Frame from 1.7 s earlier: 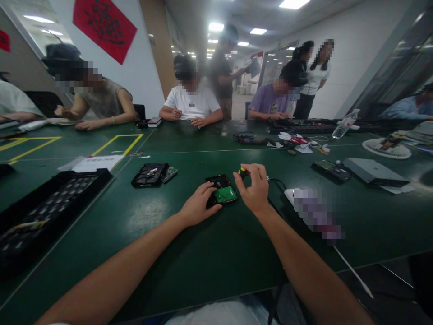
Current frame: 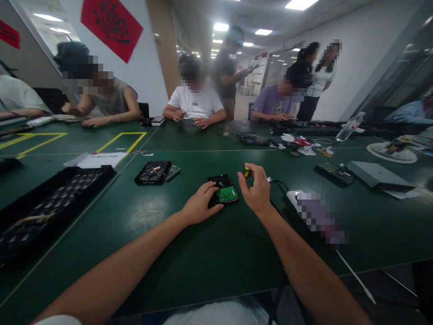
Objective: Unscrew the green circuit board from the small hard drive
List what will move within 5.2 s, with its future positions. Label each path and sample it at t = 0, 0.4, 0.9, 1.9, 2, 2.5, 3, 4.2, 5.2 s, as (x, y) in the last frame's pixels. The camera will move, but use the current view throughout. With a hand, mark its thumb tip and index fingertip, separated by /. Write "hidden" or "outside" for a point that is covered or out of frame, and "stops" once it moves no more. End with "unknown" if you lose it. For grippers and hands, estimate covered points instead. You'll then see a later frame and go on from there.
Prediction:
right hand: (241, 174)/(245, 164) (242, 174)/(243, 163) (241, 174)/(245, 163) (243, 174)/(244, 166) (241, 174)/(244, 167) (243, 174)/(244, 164) (246, 174)/(244, 162) (246, 171)/(244, 165) (254, 165)/(249, 174)

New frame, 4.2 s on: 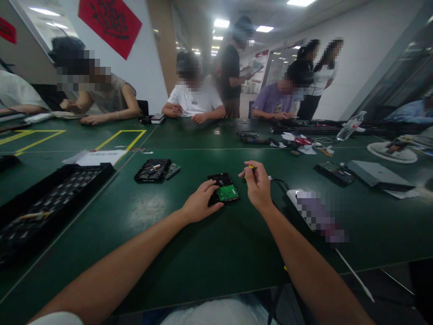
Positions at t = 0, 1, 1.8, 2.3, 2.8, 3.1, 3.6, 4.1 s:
black and yellow screwdriver: (248, 171) (249, 180) (250, 178) (252, 179) (252, 179) (252, 179) (251, 179) (248, 180)
right hand: (248, 169)/(245, 163) (255, 164)/(250, 172) (255, 163)/(249, 173) (259, 163)/(251, 175) (259, 163)/(251, 175) (259, 163)/(251, 175) (259, 162)/(251, 175) (251, 166)/(247, 174)

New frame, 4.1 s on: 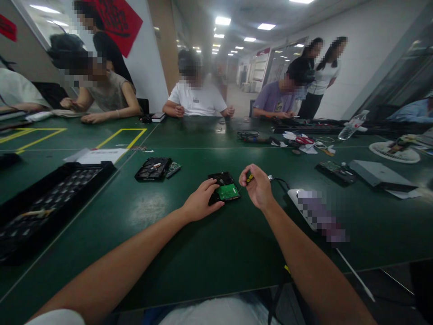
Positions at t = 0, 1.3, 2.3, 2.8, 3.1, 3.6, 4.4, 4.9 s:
right hand: (252, 165)/(247, 173) (251, 167)/(248, 174) (257, 164)/(250, 174) (257, 163)/(250, 174) (257, 163)/(250, 174) (252, 165)/(248, 171) (254, 164)/(246, 170) (262, 161)/(247, 173)

